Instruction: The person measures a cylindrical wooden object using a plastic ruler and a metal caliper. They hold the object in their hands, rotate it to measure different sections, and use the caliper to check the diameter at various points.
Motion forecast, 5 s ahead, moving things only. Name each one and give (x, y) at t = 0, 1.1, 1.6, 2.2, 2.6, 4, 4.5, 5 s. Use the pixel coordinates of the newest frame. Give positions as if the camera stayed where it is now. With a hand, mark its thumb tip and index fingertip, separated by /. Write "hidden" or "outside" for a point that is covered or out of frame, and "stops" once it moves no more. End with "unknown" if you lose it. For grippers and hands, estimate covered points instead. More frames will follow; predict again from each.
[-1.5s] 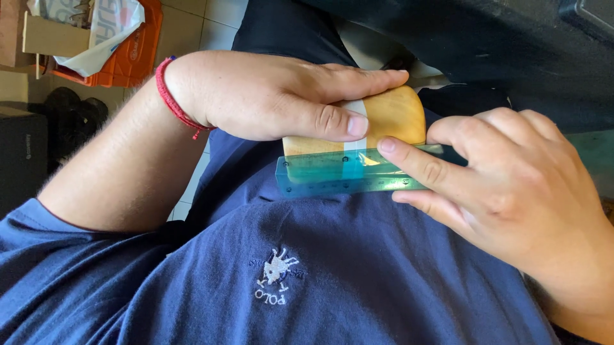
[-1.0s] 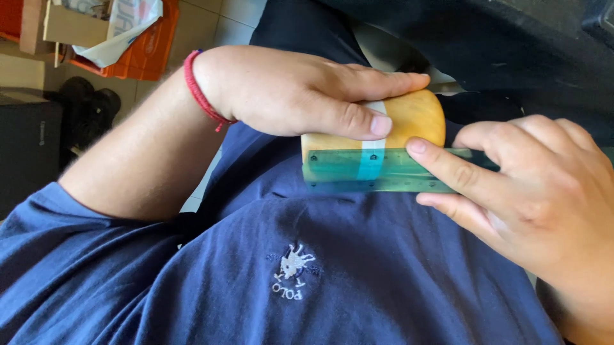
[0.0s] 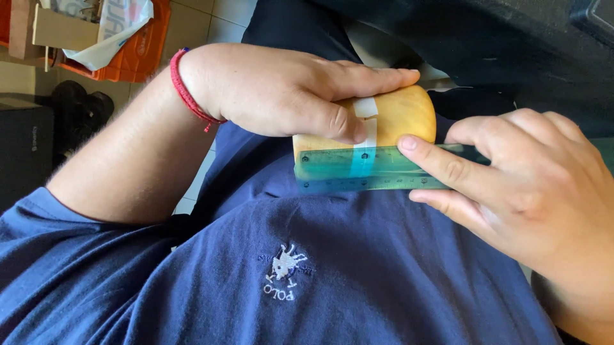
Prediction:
wooden cylinder with white tape band: (366, 130) (365, 130) (366, 132) (365, 131) (365, 130) (365, 131) (362, 128) (335, 106)
green plastic ruler: (460, 161) (462, 161) (461, 160) (461, 161) (461, 160) (466, 160) (475, 156) outside
left hand: (357, 132)/(409, 77) (338, 139)/(411, 75) (343, 136)/(410, 74) (343, 137)/(410, 75) (340, 137)/(409, 74) (335, 129)/(412, 78) (353, 133)/(409, 67) (330, 131)/(367, 85)
right hand: (413, 195)/(408, 143) (413, 193)/(408, 143) (411, 192)/(408, 139) (411, 191)/(408, 142) (412, 192)/(409, 139) (414, 194)/(413, 144) (416, 191)/(410, 141) outside

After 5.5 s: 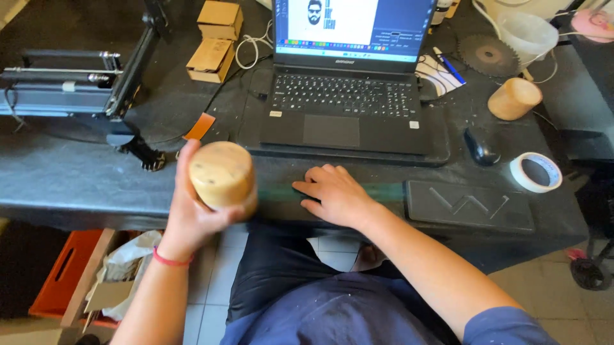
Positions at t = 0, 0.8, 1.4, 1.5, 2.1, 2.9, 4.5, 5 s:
wooden cylinder with white tape band: (224, 180) (214, 148) (215, 149) (215, 150) (213, 153) (214, 154) (211, 149) (211, 149)
black computer mouse: (482, 147) (474, 135) (475, 136) (474, 136) (474, 136) (480, 138) stops
left hand: (246, 216)/(189, 142) (240, 164)/(171, 129) (240, 166)/(175, 129) stops
right hand: (302, 203)/(298, 188) (465, 138)/(472, 122) (466, 136)/(473, 122) (465, 136)/(472, 122) (466, 136)/(472, 123) (470, 137)/(479, 124) unknown

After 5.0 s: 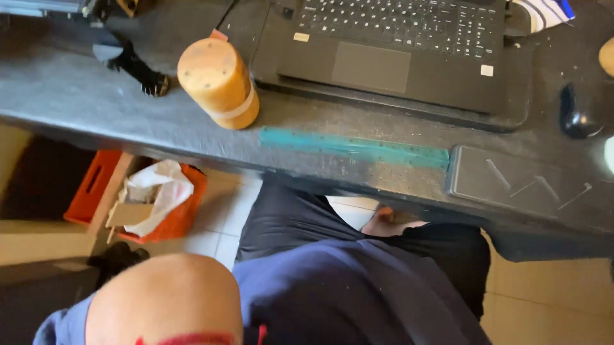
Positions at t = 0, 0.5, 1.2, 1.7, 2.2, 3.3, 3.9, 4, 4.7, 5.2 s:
black computer mouse: (580, 111) (580, 111) (586, 116) (578, 111) (578, 107) (576, 104) (598, 93) (598, 93) (584, 97) (586, 101)

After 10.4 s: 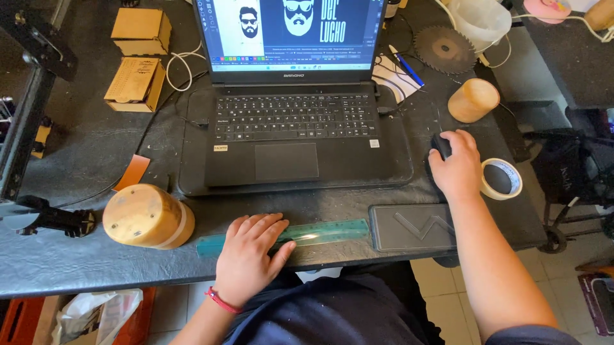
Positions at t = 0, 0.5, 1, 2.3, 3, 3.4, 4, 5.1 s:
wooden cylinder with white tape band: (148, 217) (148, 217) (148, 217) (147, 214) (257, 255) (267, 256) (296, 266) (258, 239)
left hand: (294, 244)/(286, 224) (295, 244)/(287, 224) (292, 244)/(285, 225) (179, 237)/(79, 202) (253, 274)/(250, 215) (276, 276)/(251, 220) (295, 335)/(247, 226) (241, 267)/(238, 225)
right hand: (434, 150)/(443, 136) (436, 149)/(445, 136) (432, 154)/(438, 139) (377, 190)/(379, 174) (289, 271)/(284, 260) (303, 272)/(299, 265) (344, 269)/(323, 224) (266, 298)/(286, 219)

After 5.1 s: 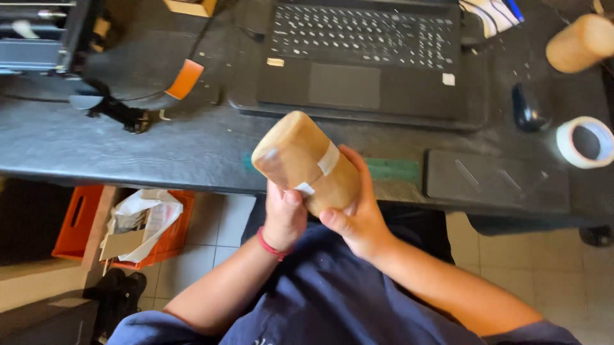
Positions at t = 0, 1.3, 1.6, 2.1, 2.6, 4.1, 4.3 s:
wooden cylinder with white tape band: (307, 165) (360, 204) (374, 184) (345, 208) (218, 137) (276, 143) (328, 156)
green plastic ruler: (336, 167) (336, 167) (336, 167) (336, 167) (336, 167) (400, 34) (392, 36)
left hand: (290, 187)/(290, 147) (301, 194)/(379, 243) (344, 199)/(348, 149) (366, 257)/(340, 171) (216, 145)/(215, 124) (296, 180)/(271, 125) (336, 195)/(321, 130)
right hand: (315, 218)/(341, 148) (388, 230)/(382, 132) (374, 224)/(389, 130) (362, 247)/(375, 168) (458, 197)/(473, 162) (458, 61)/(443, 48) (447, 52)/(425, 33)

